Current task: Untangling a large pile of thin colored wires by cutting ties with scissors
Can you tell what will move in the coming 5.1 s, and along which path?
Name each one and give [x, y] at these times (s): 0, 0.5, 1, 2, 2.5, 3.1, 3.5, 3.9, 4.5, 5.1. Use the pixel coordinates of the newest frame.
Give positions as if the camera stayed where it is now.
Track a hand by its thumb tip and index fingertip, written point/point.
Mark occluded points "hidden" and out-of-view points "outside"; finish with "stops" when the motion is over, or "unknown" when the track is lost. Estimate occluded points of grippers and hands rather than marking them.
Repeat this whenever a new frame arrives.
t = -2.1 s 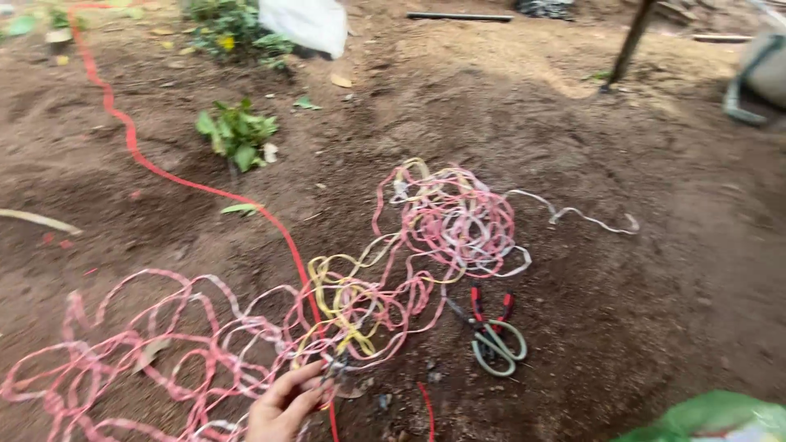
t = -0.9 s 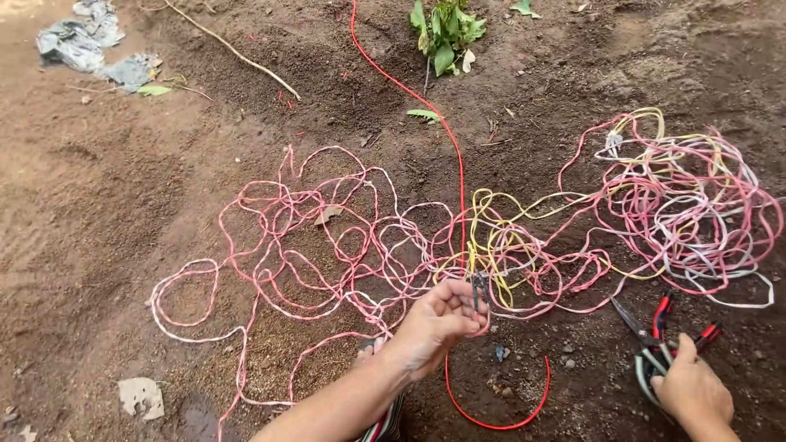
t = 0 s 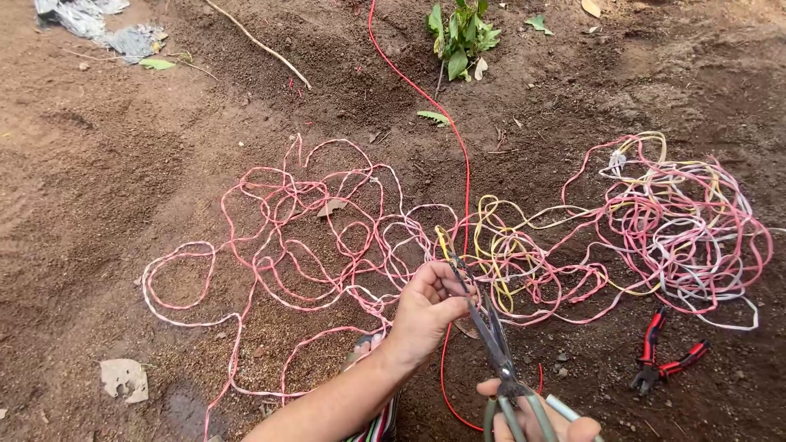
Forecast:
scissors with gray-green handles: [508, 381] [499, 380] [491, 377] [475, 366] [474, 368] [478, 375] [506, 371] [628, 355] [672, 392] [672, 392]
tangled pink and yellow wire: [457, 255] [457, 256] [471, 249] [482, 245] [490, 248] [487, 251] [507, 264] [497, 264] [507, 293] [501, 299]
left hand: [466, 307]/[457, 279] [465, 308]/[458, 280] [463, 309]/[466, 274] [465, 300]/[483, 285] [468, 308]/[489, 290] [472, 311]/[488, 297] [472, 333]/[498, 324] [462, 306]/[481, 301] [475, 319]/[489, 321] [479, 335]/[492, 336]
right hand: [592, 416]/[487, 388] [578, 419]/[473, 391] [532, 423]/[463, 375] [540, 427]/[448, 358] [532, 429]/[448, 358] [530, 405]/[450, 385] [547, 387]/[490, 381] [591, 351]/[633, 320] [612, 326]/[619, 311] [509, 339]/[506, 327]

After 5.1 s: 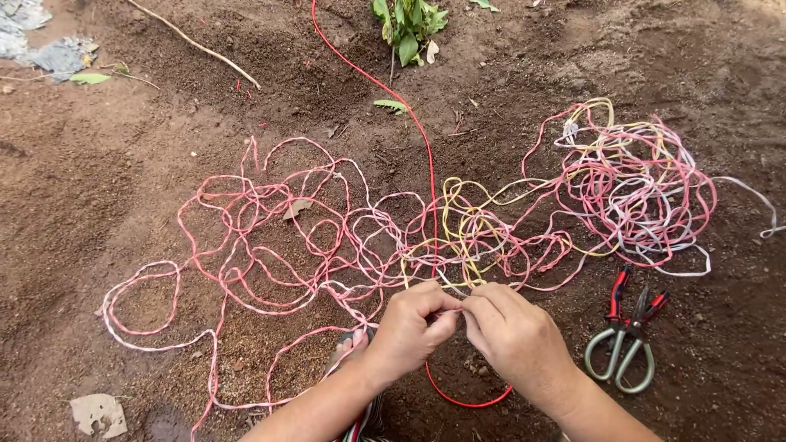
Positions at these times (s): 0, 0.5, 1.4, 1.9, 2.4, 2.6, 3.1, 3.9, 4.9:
scissors with gray-green handles: [626, 341] [626, 341] [626, 341] [626, 341] [626, 341] [626, 341] [633, 334] [589, 302] [508, 340]
tangled pink and yellow wire: [464, 277] [469, 282] [480, 284] [477, 282] [478, 287] [479, 288] [475, 280] [457, 273] [450, 294]
left hand: [448, 315]/[460, 315] [464, 310]/[465, 306] [452, 309]/[455, 305] [464, 315]/[467, 307] [468, 326]/[459, 331] [466, 328]/[460, 330] [451, 311]/[461, 305] [421, 299]/[428, 292] [413, 324]/[415, 326]
right hand: [475, 315]/[470, 304] [485, 305]/[487, 304] [501, 301]/[484, 285] [480, 307]/[476, 301] [483, 314]/[479, 312] [486, 315]/[480, 313] [605, 320]/[625, 318] [572, 302]/[587, 272] [505, 390]/[504, 308]

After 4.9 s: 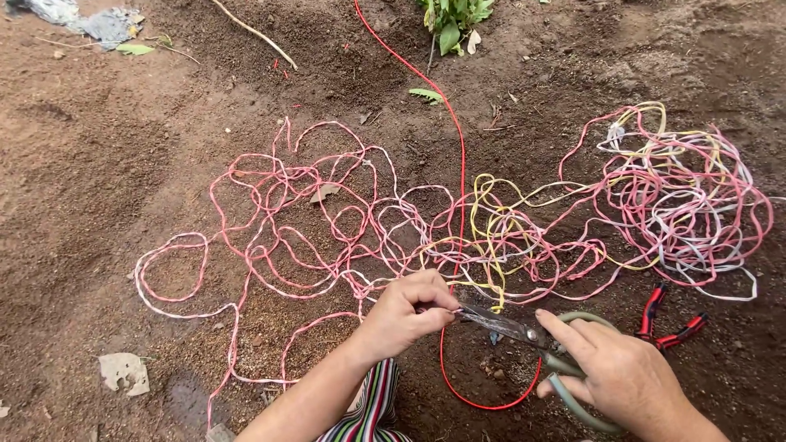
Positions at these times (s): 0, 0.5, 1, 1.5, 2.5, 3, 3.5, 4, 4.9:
scissors with gray-green handles: [549, 344] [547, 348] [549, 361] [542, 379] [464, 347] [448, 346] [450, 340] [445, 346] [443, 351]
tangled pink and yellow wire: [491, 290] [488, 298] [477, 301] [468, 288] [464, 246] [466, 250] [454, 238] [442, 226] [443, 225]
left hand: [450, 317]/[452, 319] [446, 322]/[450, 326] [447, 319]/[442, 321] [439, 316]/[436, 320] [429, 274]/[432, 261] [423, 272]/[434, 263] [425, 278]/[437, 275] [416, 271]/[425, 267] [425, 275]/[432, 265]
right hand: [539, 395]/[546, 311] [546, 396]/[548, 324] [558, 399]/[544, 343] [548, 399]/[520, 363] [516, 367]/[439, 342] [486, 362]/[424, 342] [469, 369]/[433, 335] [506, 359]/[424, 349] [510, 374]/[419, 349]

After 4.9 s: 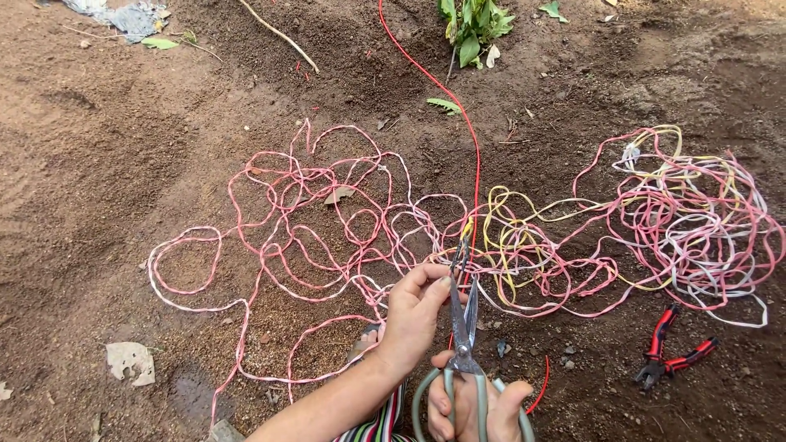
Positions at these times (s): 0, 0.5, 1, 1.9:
scissors with gray-green handles: [464, 361] [468, 362] [468, 363] [547, 315]
tangled pink and yellow wire: [467, 236] [480, 242] [485, 248] [517, 281]
left hand: [447, 284]/[453, 274] [448, 286]/[460, 286] [458, 292]/[469, 293] [494, 332]/[496, 328]
right hand: [529, 389]/[436, 357] [530, 391]/[438, 359] [532, 390]/[444, 359] [509, 321]/[534, 282]

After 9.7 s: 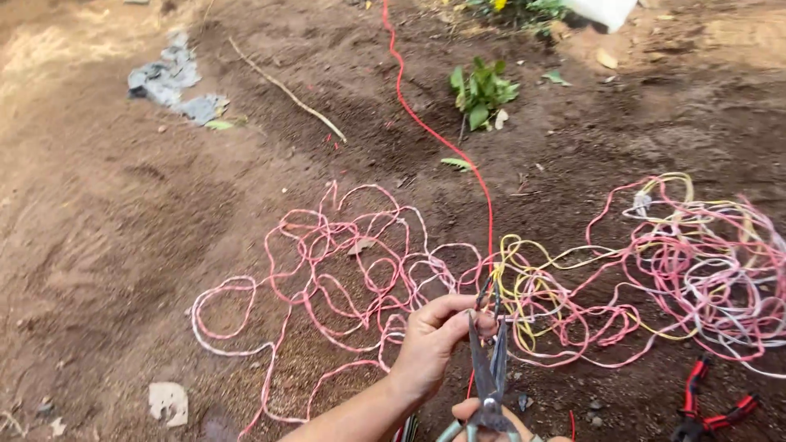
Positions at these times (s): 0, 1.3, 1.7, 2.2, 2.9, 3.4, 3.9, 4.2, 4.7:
scissors with gray-green handles: hidden [484, 416] [485, 416] [486, 413] [482, 415] [498, 410] [635, 363] [560, 371] [563, 366]
tangled pink and yellow wire: [496, 277] [487, 280] [490, 285] [485, 284] [482, 281] [497, 303] [493, 307] [512, 324] [507, 317]
left hand: [471, 318]/[480, 303] [477, 336]/[486, 322] [477, 339]/[484, 328] [475, 339]/[480, 333] [451, 320]/[464, 315] [465, 311]/[473, 313] [462, 303]/[472, 301] [483, 332]/[501, 333] [490, 334]/[500, 336]

